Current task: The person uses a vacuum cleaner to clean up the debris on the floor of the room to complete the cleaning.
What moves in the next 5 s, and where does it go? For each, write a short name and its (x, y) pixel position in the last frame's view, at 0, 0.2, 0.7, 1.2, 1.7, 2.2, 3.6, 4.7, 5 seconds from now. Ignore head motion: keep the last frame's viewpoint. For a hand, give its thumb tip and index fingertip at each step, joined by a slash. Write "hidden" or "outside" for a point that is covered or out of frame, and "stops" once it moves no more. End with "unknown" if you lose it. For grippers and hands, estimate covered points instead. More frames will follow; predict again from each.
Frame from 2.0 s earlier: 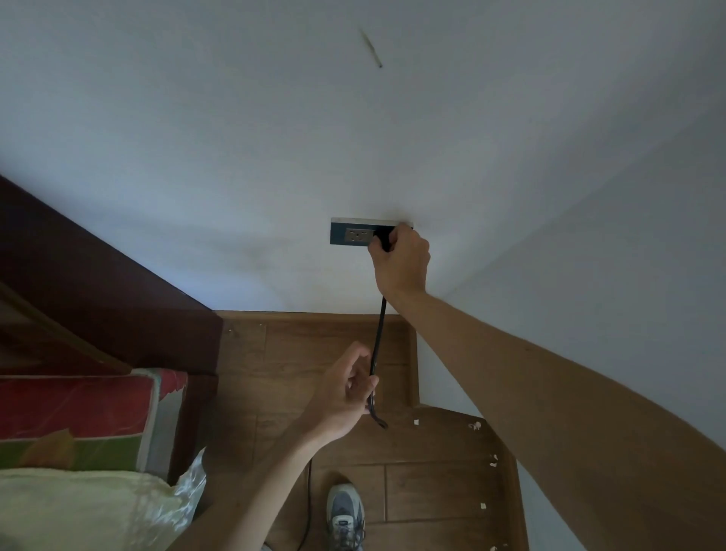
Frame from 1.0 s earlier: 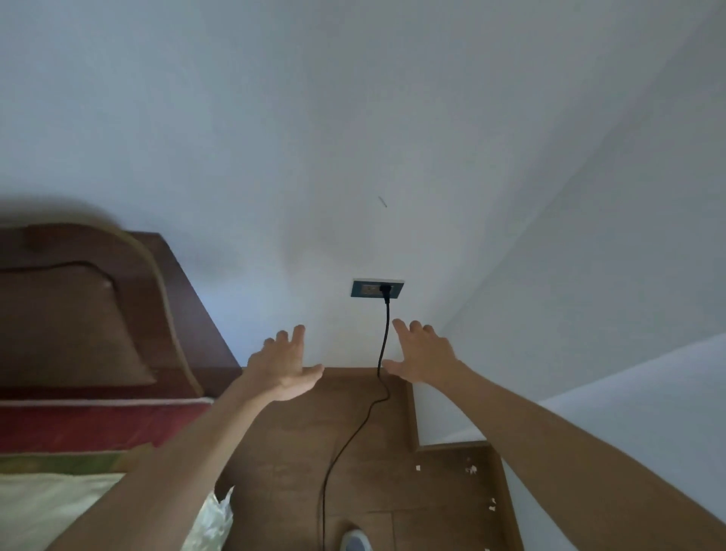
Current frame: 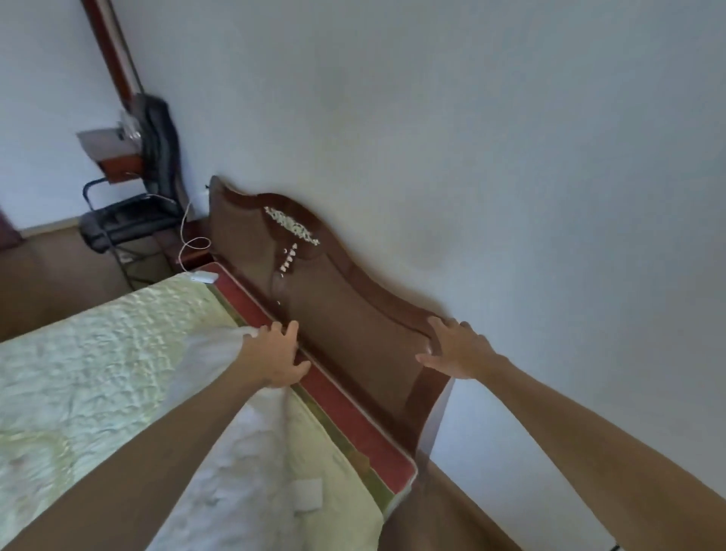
left hand: (311, 360)/(294, 322) (280, 373)/(253, 332) (28, 541)/outside unknown
right hand: (417, 355)/(431, 318) (383, 346)/(391, 304) (202, 406)/(199, 346) outside unknown

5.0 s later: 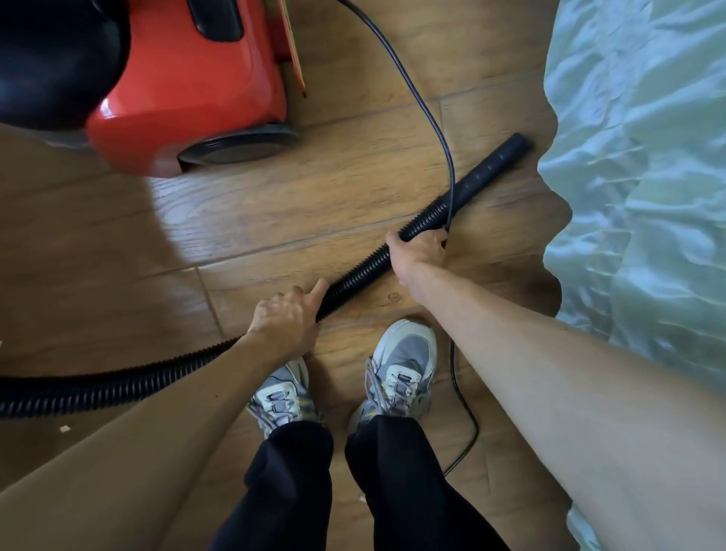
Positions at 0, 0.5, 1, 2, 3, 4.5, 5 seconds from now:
black ribbed vacuum hose: (352, 283) (225, 386) hidden hidden hidden hidden hidden
left hand: (323, 317)/(324, 273) (263, 393)/(272, 336) (162, 494)/(186, 401) outside outside outside outside
right hand: (392, 230)/(425, 238) (324, 273)/(373, 253) (246, 284)/(311, 233) unknown

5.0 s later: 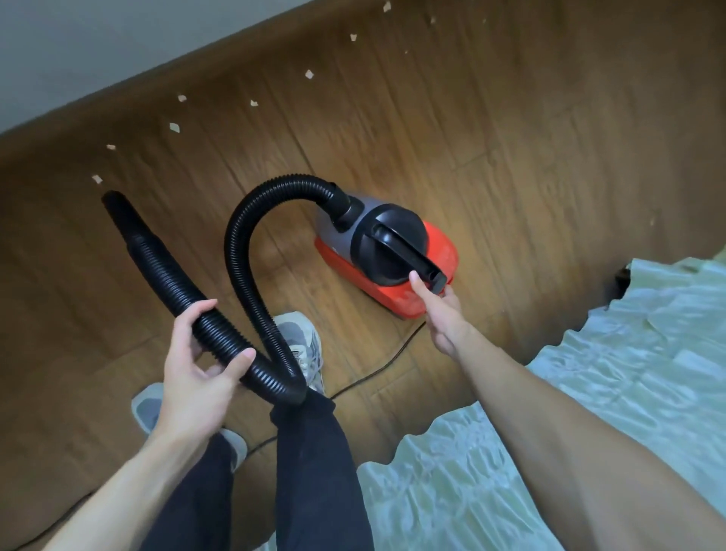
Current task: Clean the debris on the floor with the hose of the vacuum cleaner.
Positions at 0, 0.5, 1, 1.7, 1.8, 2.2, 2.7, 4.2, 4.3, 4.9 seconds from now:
black ribbed vacuum hose: (221, 337) (281, 330) (311, 322) (159, 363) (124, 379) outside outside outside outside outside
left hand: (253, 351)/(224, 302) (307, 343)/(287, 294) (335, 333)/(317, 285) (203, 376)/(158, 317) (170, 389)/(118, 330) (41, 461)/outside outside outside outside outside
right hand: (410, 267)/(424, 271) (414, 257)/(428, 266) (417, 257)/(431, 275) (194, 307)/(193, 268) (106, 311)/(96, 261) outside outside outside outside outside

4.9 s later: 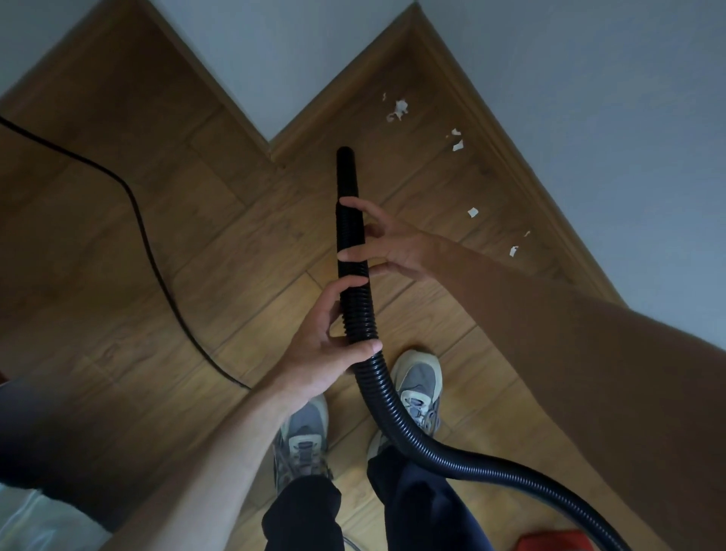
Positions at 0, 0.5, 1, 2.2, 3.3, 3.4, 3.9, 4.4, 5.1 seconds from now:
black ribbed vacuum hose: (360, 322) (373, 317) (395, 297) (428, 314) (417, 359) (415, 364) (412, 394) (439, 411) (459, 395)
left hand: (379, 347)/(370, 284) (393, 349)/(384, 267) (418, 322)/(406, 236) (454, 343)/(456, 258) (437, 402)/(454, 317) (435, 410)/(453, 324) (430, 445)/(458, 359) (455, 461)/(493, 382) (481, 441)/(511, 364)
right hand: (341, 261)/(336, 206) (356, 248)/(362, 197) (370, 221)/(377, 172) (420, 238)/(430, 191) (422, 292)/(436, 247) (423, 297)/(439, 254) (431, 324)/(456, 280) (461, 342)/(485, 297) (478, 327)/(499, 280)

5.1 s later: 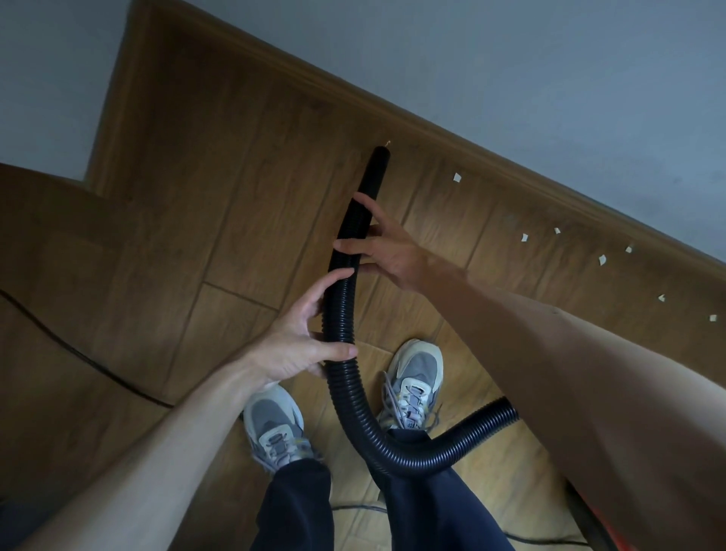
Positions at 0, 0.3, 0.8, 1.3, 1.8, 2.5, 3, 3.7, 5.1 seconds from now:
black ribbed vacuum hose: (338, 324) (349, 314) (388, 331) (420, 342) (441, 355) (467, 353) (511, 356) (570, 362) (617, 351)
left hand: (361, 357)/(360, 270) (372, 345)/(374, 259) (411, 363)/(419, 279) (446, 377)/(466, 298) (465, 393)/(497, 322) (492, 392)/(527, 326) (537, 395)/(582, 339) (600, 401)/(639, 346) (647, 389)/(682, 353)
right hand: (334, 251)/(350, 199) (346, 240)/(363, 189) (389, 261)/(405, 211) (433, 271)/(454, 231) (466, 291)/(490, 259) (493, 295)/(517, 262) (540, 302)/(563, 272) (594, 309)/(613, 279) (644, 317)/(660, 300)

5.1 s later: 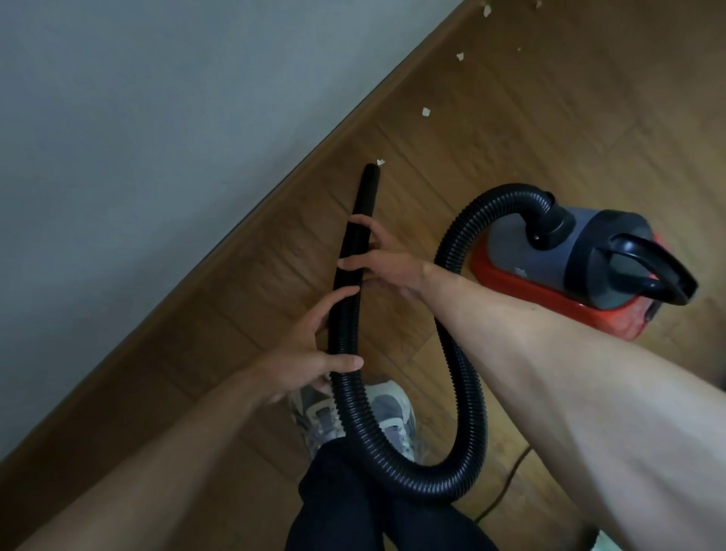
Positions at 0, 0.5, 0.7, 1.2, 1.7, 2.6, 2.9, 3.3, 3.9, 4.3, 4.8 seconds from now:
black ribbed vacuum hose: (343, 339) (356, 304) (373, 291) (421, 262) (461, 230) (500, 164) (515, 150) (515, 126) (488, 86) (504, 68) (543, 42)
left hand: (367, 363)/(363, 288) (382, 325)/(378, 252) (402, 309)/(396, 238) (454, 275)/(444, 207) (496, 240)/(486, 171) (542, 169)/(528, 103) (561, 152)/(550, 88) (562, 126)/(551, 67) (542, 80)/(526, 22) (554, 63)/(546, 4) (603, 27)/outside
right hand: (338, 270)/(343, 222) (353, 235)/(360, 189) (366, 224)/(372, 179) (407, 197)/(408, 153) (444, 168)/(439, 126) (485, 100)/(481, 65) (505, 88)/(506, 57) (509, 70)/(512, 42) (477, 33)/(481, 9) (498, 15)/outside outside

